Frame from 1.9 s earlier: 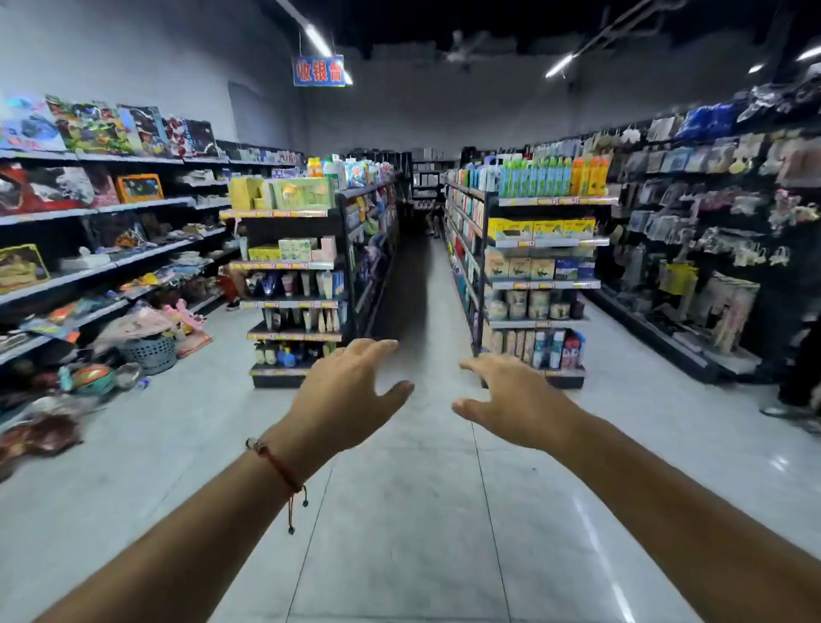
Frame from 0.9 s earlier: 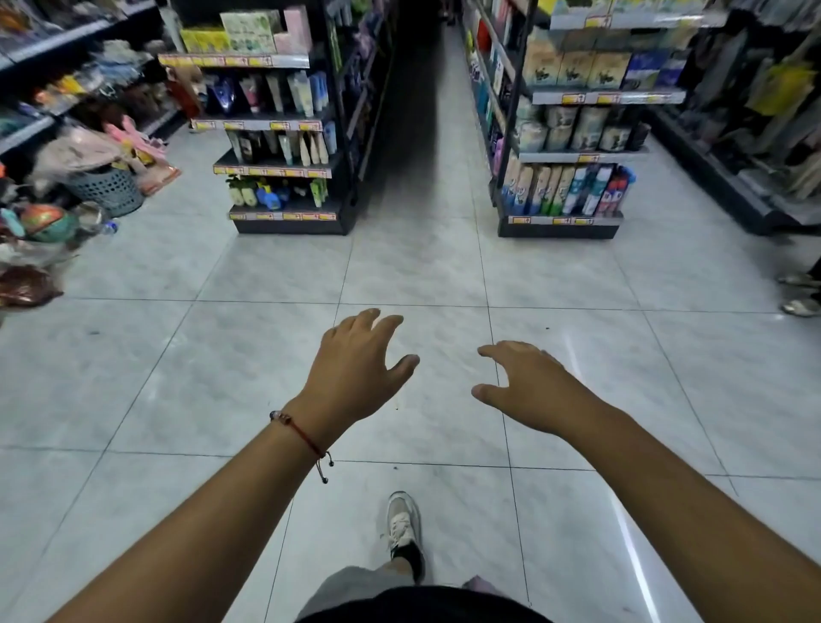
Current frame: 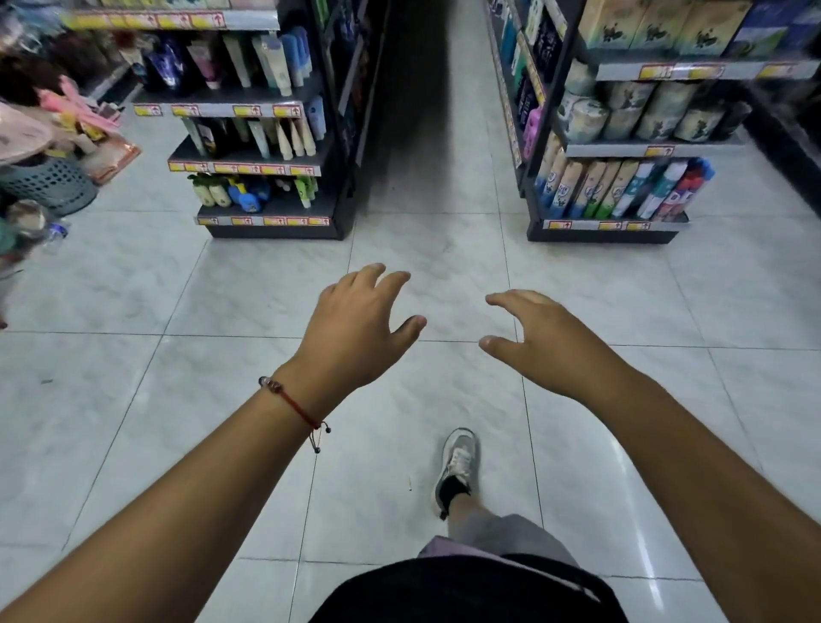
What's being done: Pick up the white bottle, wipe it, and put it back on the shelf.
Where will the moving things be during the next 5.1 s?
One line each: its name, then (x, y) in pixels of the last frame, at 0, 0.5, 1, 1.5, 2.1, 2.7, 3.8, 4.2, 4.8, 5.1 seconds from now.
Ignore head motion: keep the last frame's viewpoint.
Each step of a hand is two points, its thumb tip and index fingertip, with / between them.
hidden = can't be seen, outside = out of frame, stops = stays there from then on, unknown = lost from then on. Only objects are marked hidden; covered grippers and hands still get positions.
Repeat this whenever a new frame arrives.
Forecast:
left hand: (420, 316)/(402, 271) (437, 129)/(420, 105) (403, 45)/(392, 33) outside outside outside outside outside outside outside
right hand: (481, 338)/(486, 295) (469, 140)/(468, 120) (425, 38)/(428, 28) outside outside outside outside outside outside outside

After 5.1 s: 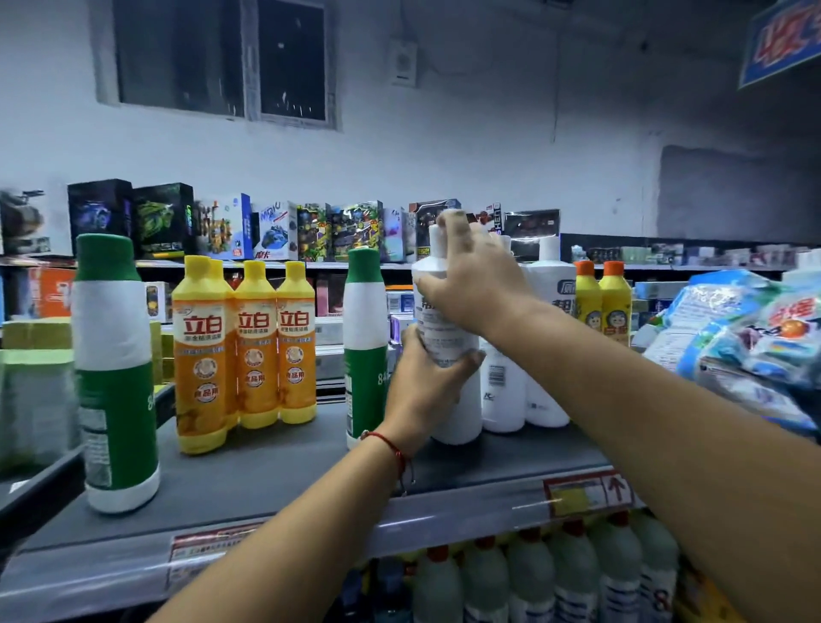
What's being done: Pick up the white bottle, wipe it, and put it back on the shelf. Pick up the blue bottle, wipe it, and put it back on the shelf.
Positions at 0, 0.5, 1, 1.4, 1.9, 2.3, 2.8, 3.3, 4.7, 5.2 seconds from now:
white bottle with grey label: (446, 340) (471, 342) outside outside hidden hidden hidden outside outside outside
left hand: (485, 350)/(444, 331) (504, 346)/(490, 332) outside outside outside unknown
right hand: (422, 273)/(443, 228) (498, 356)/(511, 269) outside unknown

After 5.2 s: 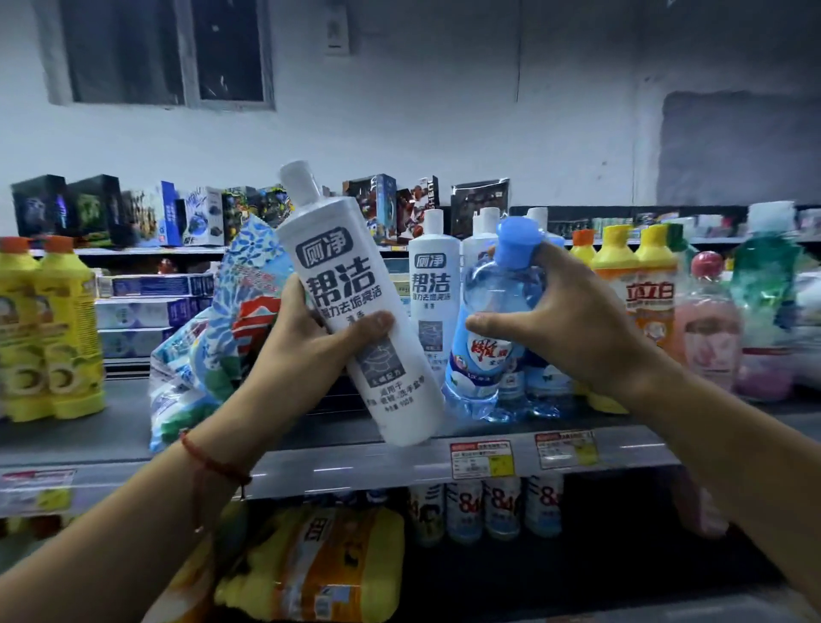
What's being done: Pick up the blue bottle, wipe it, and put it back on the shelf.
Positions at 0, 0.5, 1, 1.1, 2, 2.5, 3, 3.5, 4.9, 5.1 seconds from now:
white bottle with grey label: (363, 311) (444, 319) (450, 318) (450, 318) hidden hidden hidden hidden hidden hidden
clear blue bottle with blue cap: (491, 321) (588, 402) (550, 473) (535, 508) outside outside outside outside outside outside
left hand: (383, 322)/(348, 284) (470, 327)/(438, 289) (472, 393)/(438, 330) (501, 485)/(490, 421) outside outside outside outside outside outside
right hand: (463, 320)/(484, 265) (571, 379)/(560, 300) (528, 447)/(530, 370) (517, 485)/(515, 406) outside outside outside outside outside outside

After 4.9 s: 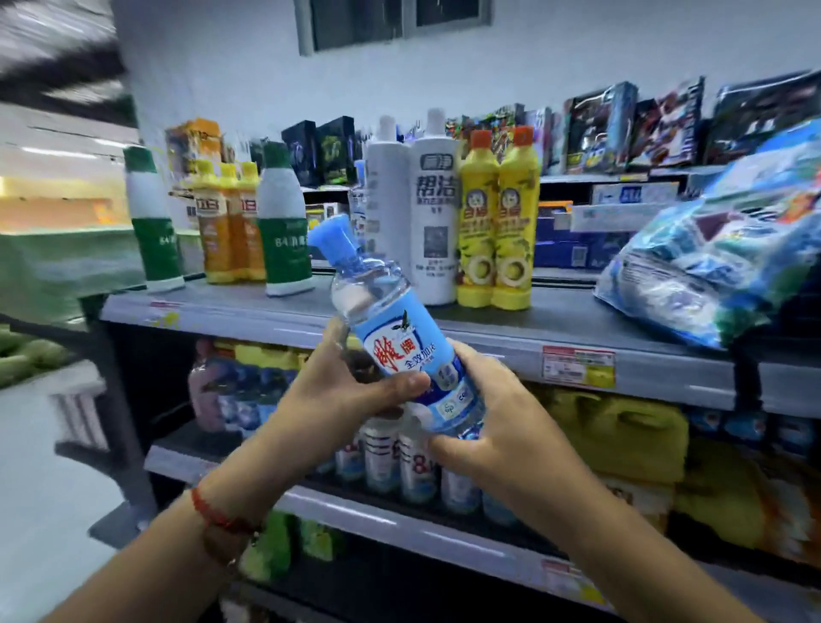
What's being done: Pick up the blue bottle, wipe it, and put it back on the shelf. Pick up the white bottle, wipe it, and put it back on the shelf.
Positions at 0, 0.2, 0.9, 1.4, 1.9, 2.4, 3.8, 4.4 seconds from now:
clear blue bottle with blue cap: (404, 340) (275, 263) (274, 207) (283, 204) (245, 186) (245, 186) hidden hidden
white bottle with green label: (387, 214) (387, 214) (387, 214) (387, 214) (400, 224) (362, 222) outside hidden
left hand: (427, 385)/(395, 330) (341, 319)/(321, 268) (339, 250)/(308, 180) (346, 250)/(323, 193) (342, 232)/(332, 192) (352, 254)/(326, 202) outside unknown
right hand: (417, 434)/(424, 348) (336, 368)/(361, 284) (309, 291)/(321, 264) (319, 285)/(326, 269) (350, 148)/(367, 90) (299, 201)/(300, 121) unknown

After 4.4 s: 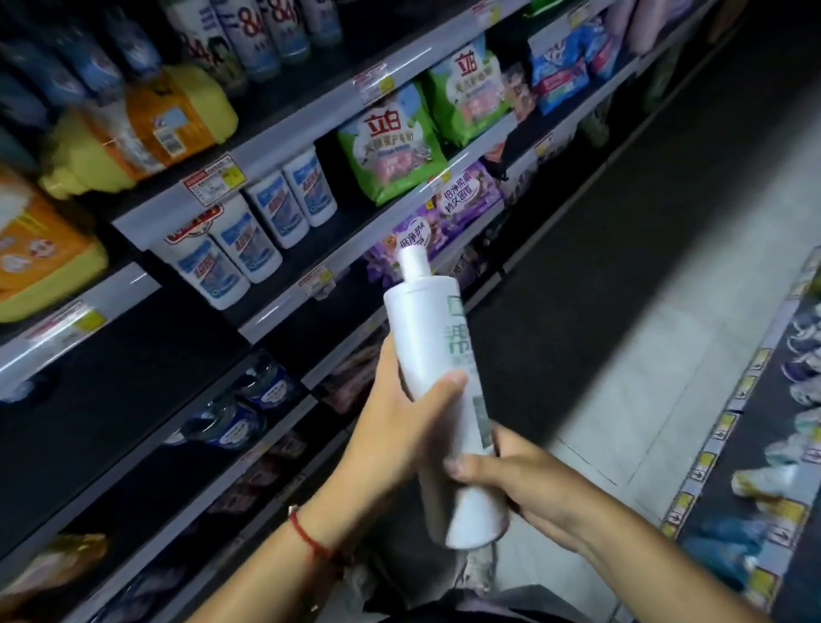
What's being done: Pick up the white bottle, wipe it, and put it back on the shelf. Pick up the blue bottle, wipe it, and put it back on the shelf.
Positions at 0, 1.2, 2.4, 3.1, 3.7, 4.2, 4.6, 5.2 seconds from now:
white bottle with green label: (446, 401) (328, 171) outside outside outside outside outside outside
clear blue bottle with blue cap: hidden outside outside outside outside outside outside (431, 76)
left hand: (465, 375)/(436, 323) (326, 116)/(322, 107) outside outside outside outside outside (462, 59)/(429, 43)
right hand: (445, 478)/(434, 435) (351, 236)/(364, 190) outside outside outside outside outside (420, 28)/outside

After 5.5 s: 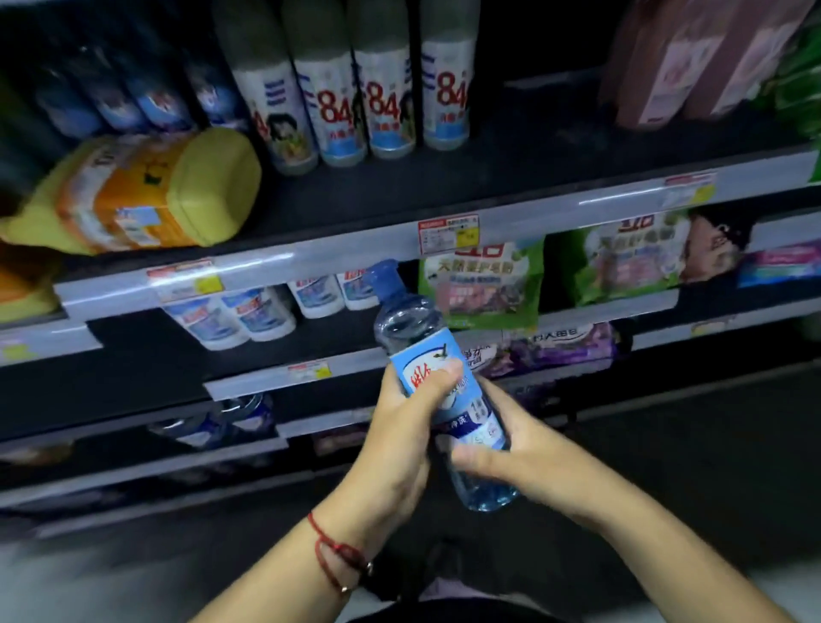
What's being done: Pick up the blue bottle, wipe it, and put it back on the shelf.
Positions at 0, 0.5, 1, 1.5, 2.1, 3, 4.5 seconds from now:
clear blue bottle with blue cap: (439, 385) (396, 445) (418, 453) (455, 427) outside hidden outside
left hand: (465, 373)/(445, 358) (337, 380)/(385, 396) (427, 436)/(408, 387) (475, 425)/(459, 363) outside unknown
right hand: (442, 458)/(442, 377) (404, 519)/(423, 454) (413, 537)/(405, 489) (436, 498)/(433, 451) outside unknown

